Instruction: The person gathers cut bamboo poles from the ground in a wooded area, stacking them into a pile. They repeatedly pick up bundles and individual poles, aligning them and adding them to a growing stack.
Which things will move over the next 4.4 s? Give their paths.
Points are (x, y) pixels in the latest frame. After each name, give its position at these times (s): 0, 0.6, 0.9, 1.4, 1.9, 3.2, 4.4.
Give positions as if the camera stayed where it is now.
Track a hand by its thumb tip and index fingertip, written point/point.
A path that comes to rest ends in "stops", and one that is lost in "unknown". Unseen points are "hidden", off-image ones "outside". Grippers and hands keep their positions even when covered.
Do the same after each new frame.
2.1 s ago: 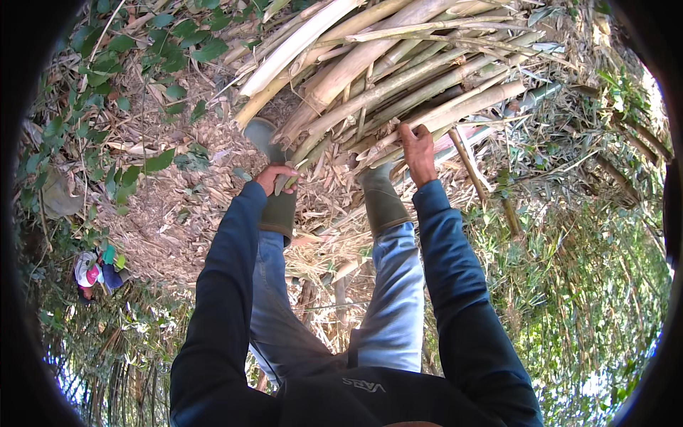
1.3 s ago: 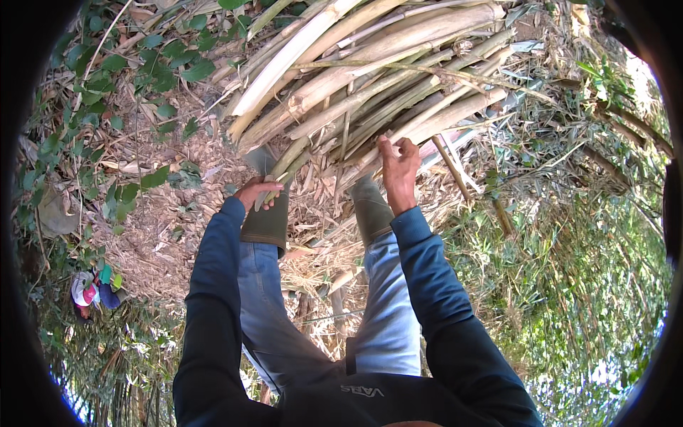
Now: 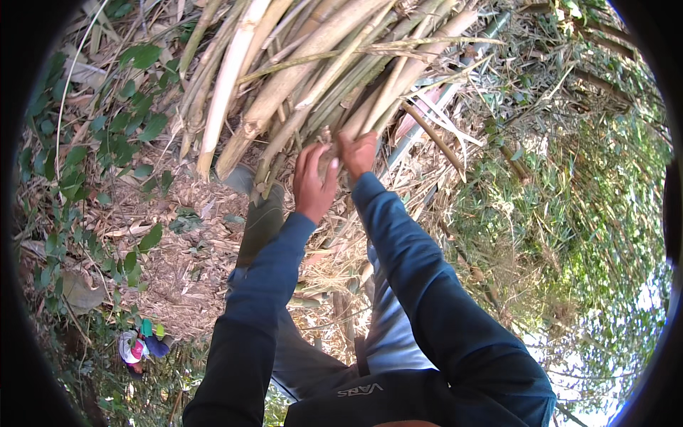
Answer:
thick tan bamboo pole: (293, 73) (293, 73) (293, 73) (293, 73) (293, 73) (293, 73) (330, 49)
slender yellow-green bamboo stick: (448, 80) (448, 80) (443, 79) (514, 134) (423, 68) (421, 87) hidden
long thin olive bamboo stick: (357, 49) (357, 49) (357, 49) (357, 49) (357, 49) (591, 36) (406, 67)
left hand: (337, 163)/(325, 144) (361, 148)/(335, 120) (371, 150)/(344, 115) (345, 135)/(328, 118) (255, 163)/(256, 159) (201, 13)/(202, 11) (280, 93)/(265, 73)
right hand: (339, 130)/(360, 132) (447, 124)/(436, 126) (445, 75)/(439, 78) (467, 155)/(467, 153) (342, 125)/(348, 126) (458, 186)/(441, 213) (344, 153)/(367, 147)

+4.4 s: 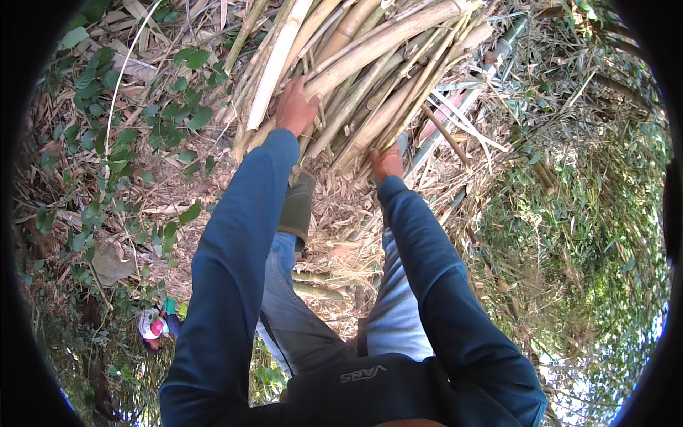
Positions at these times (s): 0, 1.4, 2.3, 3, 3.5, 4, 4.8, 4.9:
thick tan bamboo pole: (357, 59) (447, 73) (415, 85) (412, 81) stops
olive green bamboo pole: hidden hidden (348, 88) (321, 100) (296, 130) (276, 153) (235, 244) (231, 213)
dark green bamboo pole: hidden hidden hidden (362, 82) (336, 120) (328, 128) (445, 120) (434, 109)
long thin olive bamboo stick: (427, 75) (404, 121) hidden hidden hidden hidden hidden hidden
left hand: (316, 95)/(304, 78) (277, 106)/(282, 101) (310, 152)/(300, 145) (293, 158)/(292, 170) (272, 181)/(275, 199) (237, 247)/(239, 249) (234, 341)/(231, 343) (231, 328)/(227, 329)
right hand: (372, 150)/(393, 146) (448, 63)/(463, 64) (399, 90)/(420, 93) (396, 113)/(408, 109) (327, 127)/(322, 134) (303, 163)/(306, 167) (394, 170)/(396, 176) (386, 171)/(388, 179)

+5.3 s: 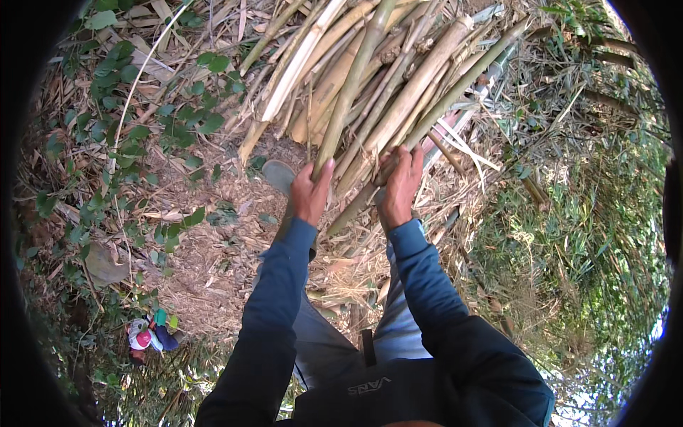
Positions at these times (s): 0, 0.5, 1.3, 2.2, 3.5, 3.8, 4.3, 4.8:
pale split bamboo slat: (301, 56) (301, 56) (301, 56) (301, 56) (333, 40) (381, 51) (399, 83) (383, 97)
olive green bamboo pole: (347, 96) (355, 77) (361, 61) (361, 61) hidden hidden hidden hidden
dark green bamboo pole: (435, 115) (463, 146) (371, 78) (371, 78) (371, 78) (371, 78) hidden hidden
mottled green bamboo pole: (272, 32) (272, 32) (272, 32) (272, 32) (309, 8) (258, 33) (377, 69) (366, 72)
left hand: (329, 163)/(328, 172) (336, 132)/(323, 133) (330, 145)/(320, 127) (336, 145)/(324, 133) (283, 55)/(271, 47) (257, 75)/(248, 72) (350, 135)/(333, 123) (305, 159)/(301, 155)
right hand: (406, 147)/(405, 140) (452, 151)/(454, 147) (409, 134)/(404, 131) (385, 142)/(376, 146) (317, 61)/(326, 65) (361, 114)/(371, 116) (349, 150)/(366, 147) (355, 160)/(362, 159)

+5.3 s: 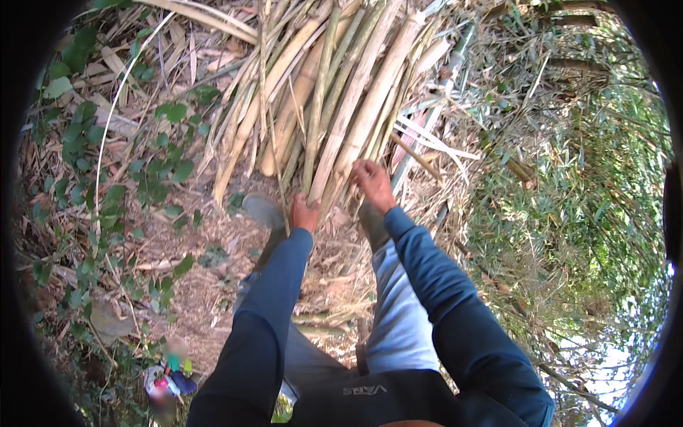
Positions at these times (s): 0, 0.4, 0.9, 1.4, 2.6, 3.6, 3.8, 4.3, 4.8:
pale split bamboo slat: (350, 98) (336, 122) (340, 147) (443, 131) (329, 126) stops
grey-green pointed bamboo pole: hidden hidden hidden hidden (250, 69) (254, 79) (256, 68) (270, 106) (249, 110)
bunch of thin bamboo sticks: hidden hidden hidden (234, 92) (246, 68) (240, 61) (204, 82) (156, 144) (104, 242)
left hand: (317, 199)/(303, 195) (304, 201)/(303, 202) (208, 238)/(209, 241) (188, 175)/(183, 163) (239, 118)/(231, 117) (251, 113)/(264, 118) (246, 122)/(261, 124) (248, 130)/(264, 126) (221, 154)/(245, 156)
right hand: (354, 166)/(353, 167) (386, 138)/(386, 136) (404, 101)/(387, 76) (425, 170)/(422, 177) (278, 103)/(283, 107) (253, 103)/(260, 99) (233, 117)/(243, 109) (218, 164)/(223, 148) (158, 258)/(159, 242)

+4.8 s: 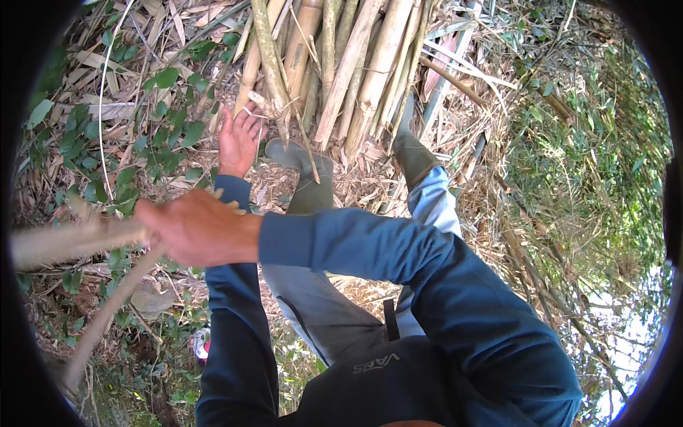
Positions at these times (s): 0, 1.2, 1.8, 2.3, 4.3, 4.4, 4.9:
bunch of thin bamboo sticks: (101, 243) (396, 43) (388, 32) stops
long thin bamboo twig: (302, 128) (272, 104) (222, 162) (278, 185) hidden hidden hidden
thin pale bamboo strip: hidden outside outside outside outside outside (344, 1)
left hand: (224, 109)/(254, 104) (279, 169)/(284, 182) (217, 250)/(228, 267) (281, 350)/(296, 368) outside outside/(243, 2) (312, 95)/(309, 80)
right hand: (163, 240)/(160, 223) (359, 104)/(382, 109) (337, 122)/(348, 130) (289, 280)/(300, 272) (419, 125)/(419, 125) (409, 128)/(407, 128) (308, 78)/(311, 76)

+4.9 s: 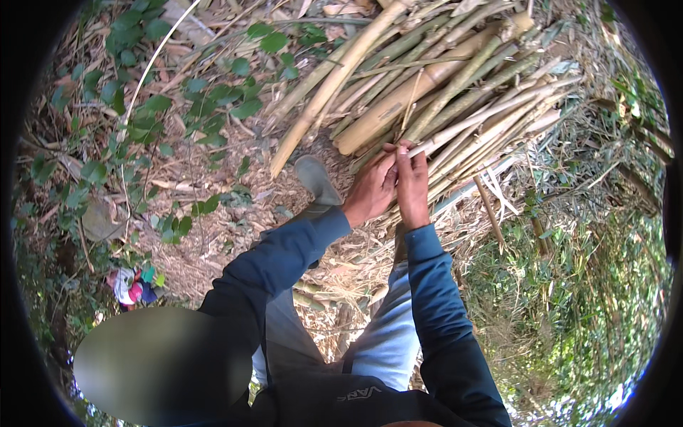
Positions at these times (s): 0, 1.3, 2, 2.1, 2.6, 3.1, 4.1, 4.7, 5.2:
thick yellow bamboo pole: (336, 80) (359, 128) (431, 143) (426, 127) (410, 107) (435, 157) (480, 139) (496, 131) (488, 145)
grey-green pointed bamboo pole: (315, 77) (315, 77) (349, 58) (352, 59) (375, 116) (406, 181) (454, 110) (474, 110) (470, 124)
left hand: (398, 166)/(404, 151) (263, 136)/(276, 136) (321, 86)/(310, 74) (327, 90)/(316, 79) (357, 157)/(357, 155) (363, 236)/(370, 220) (418, 171)/(416, 147) (417, 171)/(415, 150) (379, 82)/(362, 43)
right hand: (403, 148)/(400, 143) (314, 218)/(321, 214) (373, 244)/(382, 236) (368, 228)/(378, 217) (371, 191)/(372, 176) (366, 268)/(388, 237) (421, 193)/(454, 185) (409, 197)/(440, 186) (434, 210)/(453, 199)

